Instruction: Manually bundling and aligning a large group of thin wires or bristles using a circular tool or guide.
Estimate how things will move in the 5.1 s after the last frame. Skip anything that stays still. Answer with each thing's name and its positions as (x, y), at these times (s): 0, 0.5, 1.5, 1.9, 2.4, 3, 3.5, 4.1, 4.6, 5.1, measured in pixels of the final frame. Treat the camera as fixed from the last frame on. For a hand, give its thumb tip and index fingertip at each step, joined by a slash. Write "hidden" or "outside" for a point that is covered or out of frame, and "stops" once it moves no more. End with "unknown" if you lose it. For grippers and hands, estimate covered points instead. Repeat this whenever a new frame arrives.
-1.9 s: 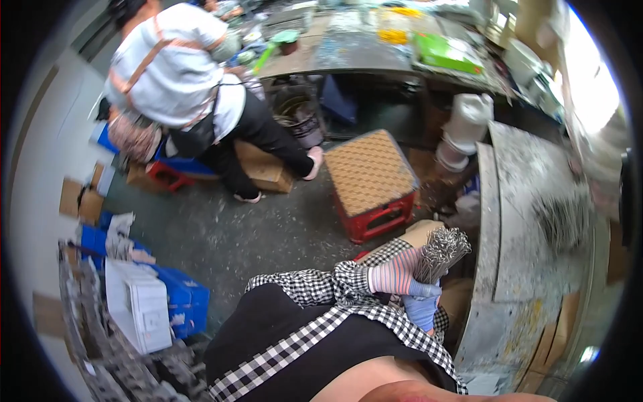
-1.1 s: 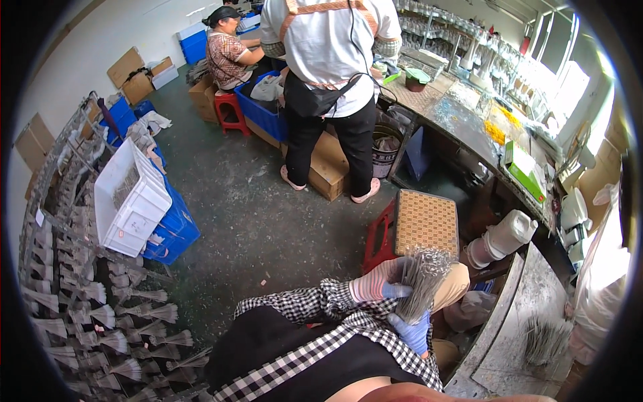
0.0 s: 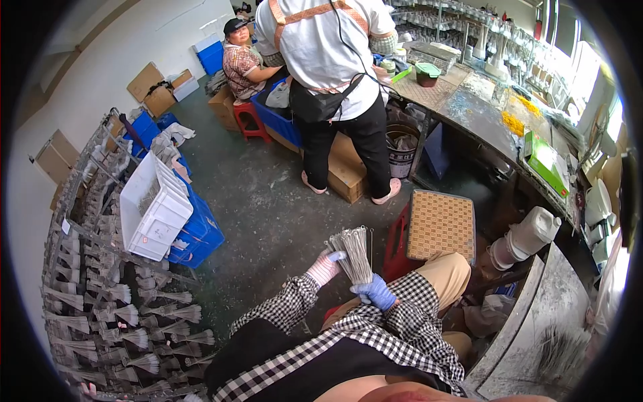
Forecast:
left hand: (343, 254)/(349, 242) (345, 256)/(348, 243) (342, 255)/(348, 245) (353, 255)/(354, 242) (355, 254)/(356, 241) (357, 252)/(358, 240) (357, 253)/(357, 242) (354, 253)/(354, 241) stops

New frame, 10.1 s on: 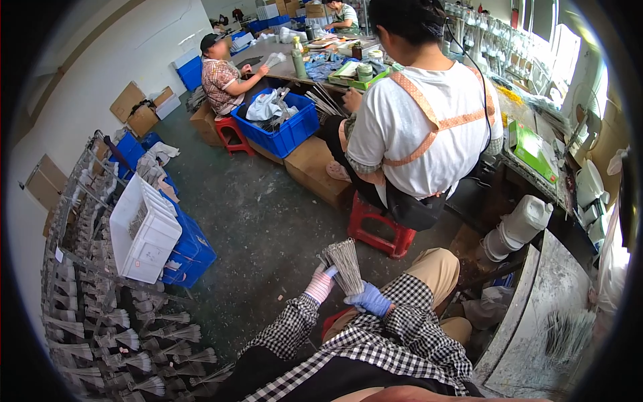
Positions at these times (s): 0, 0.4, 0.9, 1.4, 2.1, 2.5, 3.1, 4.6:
bundle of thin metal wires: (347, 268) (346, 268) (343, 268) (343, 267) (358, 259) (375, 252) (361, 256) (339, 269)
left hand: (339, 264)/(338, 254) (338, 264)/(337, 253) (335, 264)/(335, 254) (335, 264)/(335, 253) (358, 270)/(363, 258) (382, 272)/(382, 255) (372, 267)/(370, 258) (351, 277)/(348, 269)
right hand: (347, 301)/(349, 294) (346, 300)/(349, 293) (344, 300)/(347, 291) (344, 300)/(346, 288) (354, 294)/(356, 287) (357, 288)/(359, 283) (353, 286)/(357, 284) (337, 299)/(339, 299)

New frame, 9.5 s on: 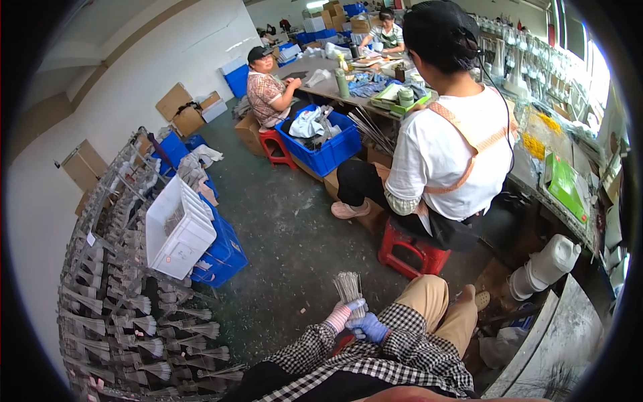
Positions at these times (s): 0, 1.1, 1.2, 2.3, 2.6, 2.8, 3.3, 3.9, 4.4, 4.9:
bundle of thin metal wires: (351, 293) (345, 294) (345, 292) (378, 285) (373, 285) (370, 285) stops
left hand: (363, 300)/(363, 299) (358, 302)/(357, 296) (358, 302)/(356, 295) (388, 296)/(387, 291) (383, 295)/(382, 292) (380, 295)/(379, 291) (378, 295)/(377, 290) (380, 295)/(378, 290) (376, 294)/(375, 288) (368, 290)/(358, 276)
right hand: (348, 323)/(352, 323) (342, 327)/(344, 324) (342, 327)/(344, 324) (369, 317)/(372, 318) (365, 316)/(368, 317) (363, 315)/(366, 316) (360, 317)/(364, 317) stops

